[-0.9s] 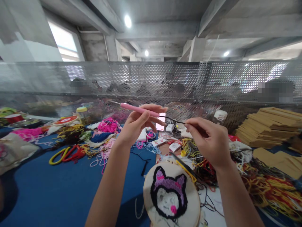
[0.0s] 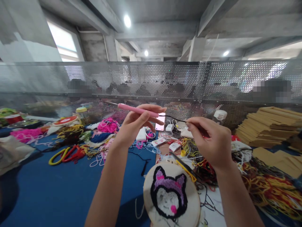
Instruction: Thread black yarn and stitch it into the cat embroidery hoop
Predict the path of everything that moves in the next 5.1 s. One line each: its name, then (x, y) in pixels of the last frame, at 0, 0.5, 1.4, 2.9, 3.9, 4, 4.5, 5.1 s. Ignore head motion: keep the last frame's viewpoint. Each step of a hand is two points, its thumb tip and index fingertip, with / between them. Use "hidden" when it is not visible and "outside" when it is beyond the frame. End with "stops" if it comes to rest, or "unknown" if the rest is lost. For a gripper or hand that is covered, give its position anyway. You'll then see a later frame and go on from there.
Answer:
pink punch needle: (135, 110) (136, 108) (139, 109) (154, 115) (151, 112) (149, 111) (149, 112) (157, 116)
black yarn strand: (176, 119) (174, 124) (178, 120) (176, 125) (173, 125) (173, 125) (173, 123) (174, 127)
left hand: (153, 110)/(162, 109) (150, 109)/(160, 108) (150, 109)/(162, 110) (168, 117)/(178, 117) (162, 112)/(172, 114) (160, 111)/(170, 113) (159, 111)/(169, 111) (171, 119)/(179, 118)
right hand: (192, 126)/(187, 125) (190, 128)/(184, 128) (192, 126)/(190, 127) (182, 127)/(180, 130) (180, 126)/(177, 127) (181, 126)/(178, 127) (182, 126)/(180, 128) (178, 128)/(176, 129)

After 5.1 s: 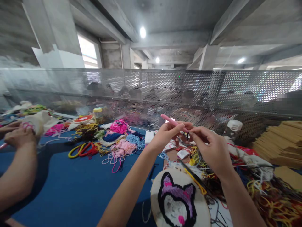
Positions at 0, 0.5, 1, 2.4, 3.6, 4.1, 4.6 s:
pink punch needle: (171, 121) (166, 117) (161, 116) (146, 111) (119, 115) (156, 116) (147, 113)
black yarn strand: (188, 134) (185, 132) (186, 131) (192, 128) (210, 124) (173, 127) (167, 130)
left hand: (185, 125)/(192, 125) (176, 118)/(185, 120) (171, 115)/(181, 118) (156, 109)/(165, 111) (129, 113)/(132, 110) (167, 118)/(169, 117) (161, 114)/(164, 113)
right hand: (192, 135)/(189, 136) (194, 134)/(191, 134) (196, 133)/(194, 136) (208, 133)/(207, 136) (219, 130)/(218, 131) (178, 137)/(179, 139) (172, 141)/(174, 144)

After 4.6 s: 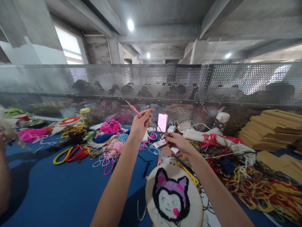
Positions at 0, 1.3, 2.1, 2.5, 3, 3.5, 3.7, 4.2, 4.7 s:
pink punch needle: (135, 111) (148, 117) (166, 125) (169, 130) (173, 136) (175, 139) (170, 131) (156, 122) (150, 115)
black yarn strand: (158, 127) (169, 135) (173, 137) (179, 132) (203, 130) (196, 133) (194, 135) (170, 139) (167, 131)
left hand: (150, 111)/(153, 110) (164, 116)/(165, 117) (179, 132)/(177, 134) (177, 139)/(177, 139) (180, 146)/(178, 147) (181, 150)/(179, 150) (177, 139)/(179, 139) (167, 129)/(168, 128) (163, 120)/(161, 122)
right hand: (163, 137)/(165, 140) (169, 133)/(167, 133) (176, 127)/(175, 127) (182, 123)/(181, 124) (203, 116)/(203, 116) (200, 116)/(198, 117) (192, 119)/(190, 120) (168, 131)/(166, 134) (167, 132)/(163, 132)

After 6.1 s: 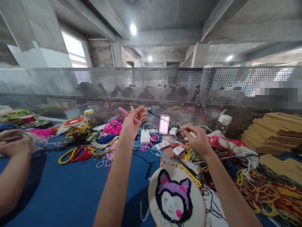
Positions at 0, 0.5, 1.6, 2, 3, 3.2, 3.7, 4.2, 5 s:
pink punch needle: (127, 114) (132, 117) (145, 118) (143, 117) (143, 117) (147, 121) (156, 114) (162, 117) (167, 119)
black yarn strand: (163, 120) (166, 127) (170, 128) (171, 129) (172, 127) (173, 130) (177, 127) (180, 128) (179, 131)
left hand: (133, 106)/(143, 107) (129, 107)/(146, 106) (150, 108)/(164, 112) (150, 109)/(165, 112) (155, 109)/(162, 117) (160, 111)/(159, 121) (164, 113)/(167, 115) (172, 119)/(175, 118) (177, 122)/(180, 123)

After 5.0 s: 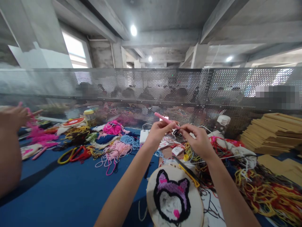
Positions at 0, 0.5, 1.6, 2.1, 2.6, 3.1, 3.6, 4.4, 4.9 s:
pink punch needle: (165, 119) (127, 110) (140, 165) stops
black yarn strand: (177, 131) (180, 130) (164, 131) (164, 134) (165, 130) (158, 127) (156, 127) (162, 134) (168, 129)
left hand: (175, 122)/(178, 123) (133, 106)/(138, 109) (159, 112)/(163, 114) (167, 122)/(170, 124) (158, 124)/(157, 126) (157, 117)/(159, 120) (155, 117)/(155, 118) (167, 119)/(166, 121) (164, 121)/(163, 122)
right hand: (181, 131)/(179, 134) (194, 129)/(192, 133) (176, 133)/(175, 137) (170, 132)/(170, 137) (184, 123)/(180, 125) (166, 130)/(164, 135) (160, 133)/(159, 138) (160, 131)/(158, 132) (173, 125)/(171, 131)

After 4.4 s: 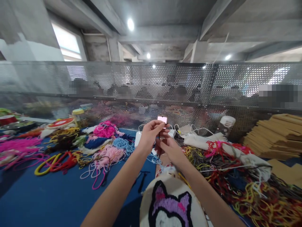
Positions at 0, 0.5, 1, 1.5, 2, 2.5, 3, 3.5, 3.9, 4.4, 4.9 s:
black yarn strand: (159, 142) (167, 134) (168, 132) (170, 130) (168, 132) (158, 131) (165, 131) (169, 133) (170, 136) (169, 139) (165, 141)
left hand: (165, 124)/(164, 125) (161, 125)/(161, 126) (166, 128)/(166, 130) (165, 130)/(164, 130) (162, 129)/(163, 131) (154, 122)/(156, 124) (161, 123)/(162, 126) (163, 128)/(164, 132) (169, 133)/(167, 137) (168, 131)/(165, 133) (162, 125)/(161, 127)
right hand: (156, 138)/(154, 138) (172, 131)/(170, 137) (171, 129)/(171, 137) (175, 130)/(174, 137) (172, 133)/(168, 138) (193, 138)/(187, 131) (159, 142)/(159, 133) (173, 134)/(180, 145) (174, 138)/(178, 146) (169, 150)/(165, 154) (164, 143)/(164, 142)

